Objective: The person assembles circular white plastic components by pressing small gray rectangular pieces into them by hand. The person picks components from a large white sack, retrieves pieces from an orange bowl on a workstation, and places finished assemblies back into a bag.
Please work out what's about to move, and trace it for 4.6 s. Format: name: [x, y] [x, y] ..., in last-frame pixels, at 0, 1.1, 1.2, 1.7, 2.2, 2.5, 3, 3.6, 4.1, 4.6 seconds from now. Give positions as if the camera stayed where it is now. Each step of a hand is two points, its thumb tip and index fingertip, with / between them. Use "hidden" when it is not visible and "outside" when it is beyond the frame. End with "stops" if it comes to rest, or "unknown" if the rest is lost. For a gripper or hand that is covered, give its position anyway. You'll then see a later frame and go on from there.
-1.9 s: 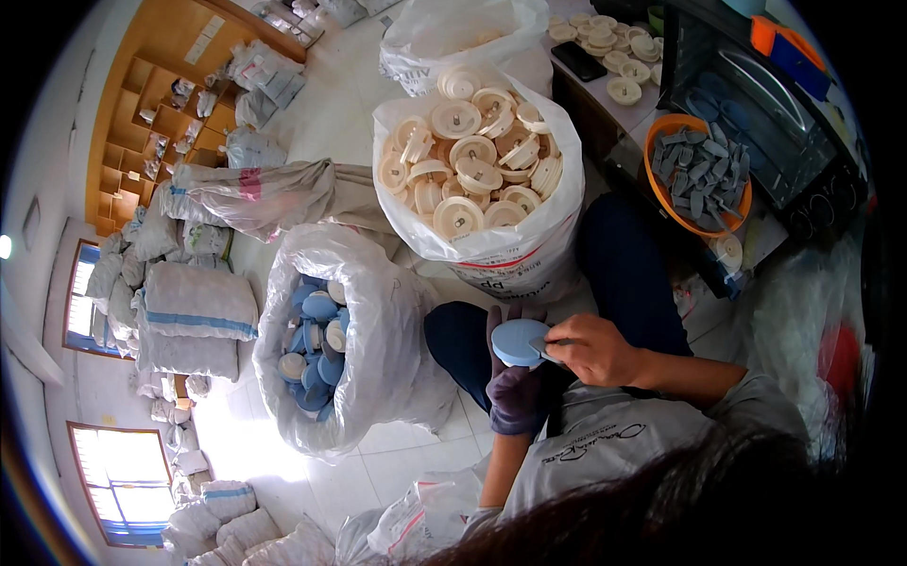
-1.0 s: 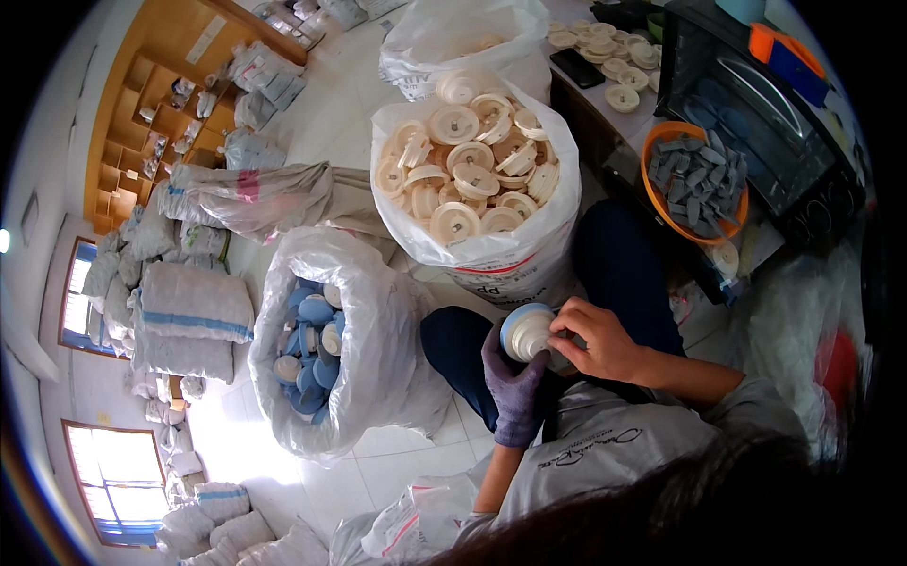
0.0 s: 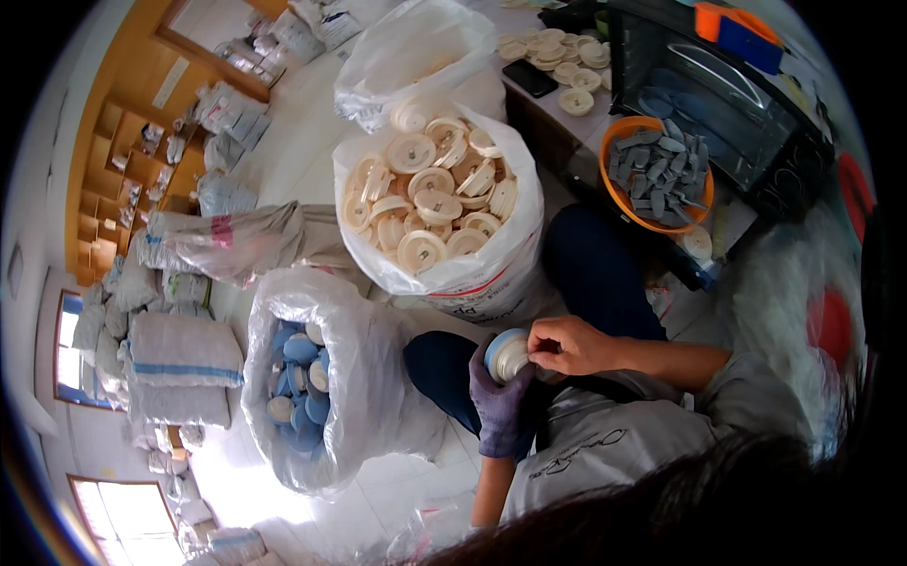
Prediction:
blue round cap: hidden [690, 103] [690, 103] [690, 103] [690, 103] [684, 112] [603, 288] [496, 339] [519, 333] [522, 337]
small gray lever piece: hidden hidden hidden hidden [682, 78] [661, 123] [576, 258] [526, 347] [541, 365] [529, 343]
left hand: [529, 366]/[490, 345] [509, 355]/[480, 332] [515, 354]/[478, 331] [514, 340]/[483, 315] [527, 308]/[497, 282] [531, 296]/[503, 270] [565, 291]/[557, 248] [516, 355]/[514, 345] [533, 358]/[529, 343] [526, 351]/[488, 318]
right hand: [534, 359]/[536, 351] [525, 352]/[527, 342] [525, 352]/[529, 343] [689, 170]/[679, 156] [681, 92]/[686, 86] [693, 112]/[695, 108] [598, 257]/[594, 244] [533, 359]/[524, 349] [551, 366]/[524, 365] [555, 344]/[548, 350]

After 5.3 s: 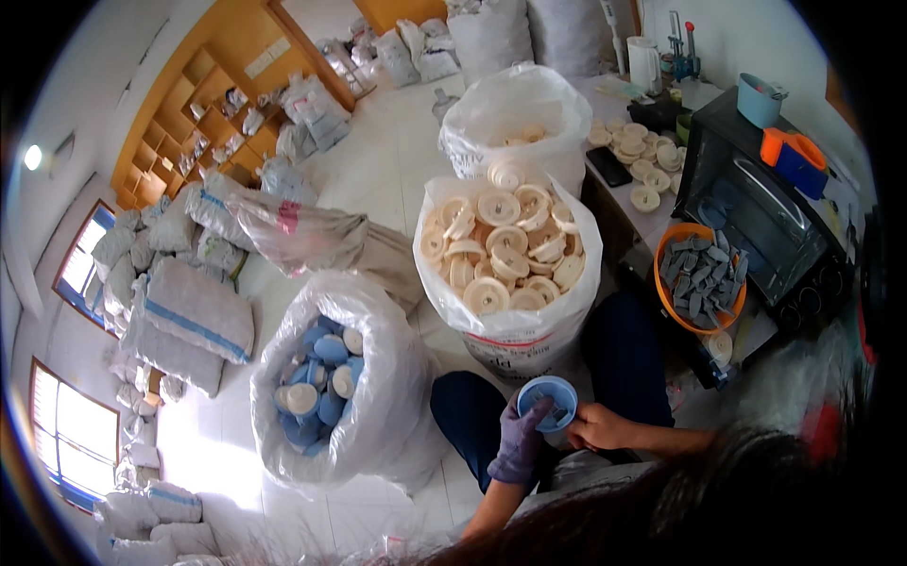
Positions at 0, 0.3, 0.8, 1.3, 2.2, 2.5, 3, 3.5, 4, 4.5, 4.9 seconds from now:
blue round cap: [547, 403] [519, 396] [532, 390] [545, 408] [542, 423] [538, 432] [541, 439] [543, 443] [550, 412] [552, 405] [338, 373]
small gray lever piece: [553, 412] [527, 402] [543, 396] [563, 424] [556, 440] [549, 451] [550, 459] [553, 464] hidden hidden hidden
white round plastic component: hidden [556, 241] [541, 310] [551, 380] [541, 401] [542, 412] [547, 423] [551, 428] [562, 415] [562, 411] hidden
left hand: [540, 399]/[535, 383] [518, 392]/[516, 381] [528, 389]/[531, 377] [535, 407]/[548, 379] [509, 404]/[533, 382] [505, 409]/[541, 392] [516, 413]/[545, 396] [556, 425]/[550, 402] [578, 425]/[545, 393] [579, 419]/[549, 392] [478, 382]/[446, 359]
right hand: [565, 426]/[565, 432] [560, 257]/[555, 246] [563, 316]/[550, 286] [562, 400]/[547, 361] [551, 425]/[536, 398] [552, 447]/[534, 408] [553, 453]/[539, 417] [556, 458]/[543, 423] [555, 373]/[563, 384] [549, 365]/[553, 383] [675, 288]/[680, 278]

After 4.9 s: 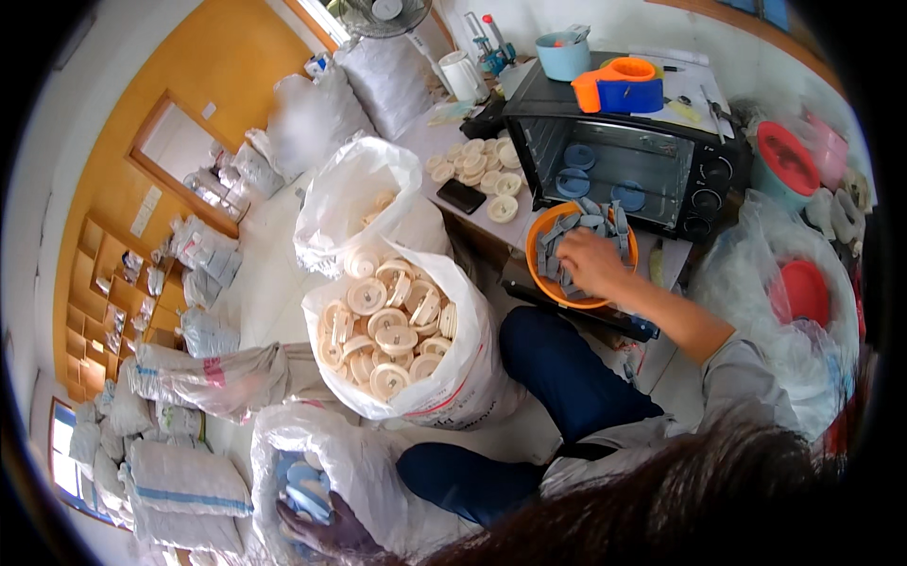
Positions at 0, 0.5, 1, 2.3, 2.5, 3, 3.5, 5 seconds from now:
blue round cap: [580, 156] [580, 156] [571, 161] [459, 461] [462, 457] [466, 443] [490, 451] [460, 448]
small gray lever piece: hidden [569, 243] [576, 162] [479, 443] [480, 440] [502, 433] [510, 447] [490, 447]
left hand: [428, 451]/[390, 446] [437, 441]/[404, 431] [469, 432]/[442, 413] [462, 461]/[448, 443] [466, 458]/[456, 440] [460, 451]/[451, 429] [493, 448]/[471, 427] [463, 446]/[462, 430]
right hand: [556, 278]/[557, 267] [589, 276]/[584, 269] [587, 172]/[581, 160] [497, 438]/[483, 433] [504, 437]/[487, 434] [516, 444]/[507, 439] [525, 455]/[520, 455] [422, 388]/[411, 383]

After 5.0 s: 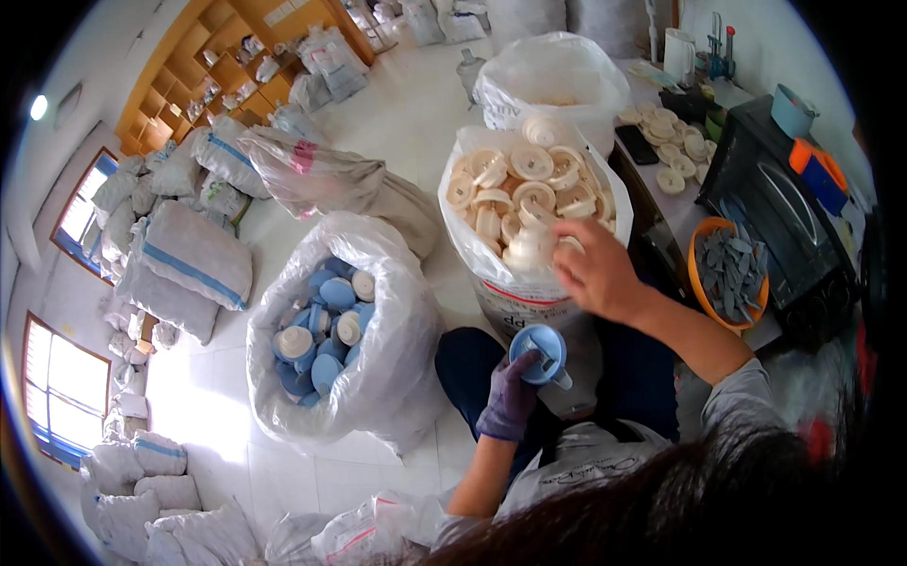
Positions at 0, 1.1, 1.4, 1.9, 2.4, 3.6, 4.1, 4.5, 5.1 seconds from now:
blue round cap: [537, 354] [553, 388] [552, 391] [552, 394] [554, 403] [550, 400] [550, 397] [562, 388] [569, 431]
small gray lever piece: [556, 372] [563, 405] [560, 409] [562, 415] [562, 424] hidden hidden hidden hidden
white round plastic component: [530, 250] [561, 360] [560, 364] [557, 374] [561, 384] [557, 381] [558, 381] [575, 388] [578, 436]
left hand: [535, 354]/[539, 339] [519, 365]/[551, 348] [516, 364]/[553, 351] [519, 365]/[556, 358] [537, 376]/[555, 368] [555, 391]/[547, 375] [553, 381]/[545, 367] [584, 403]/[563, 379] [597, 447]/[577, 428]
right hand: [558, 273]/[558, 261] [571, 381]/[557, 359] [568, 388]/[557, 368] [564, 408]/[555, 376] [565, 415]/[559, 383] [563, 413]/[556, 375] [559, 411]/[552, 375] [569, 377]/[573, 358] [563, 411]/[577, 415]

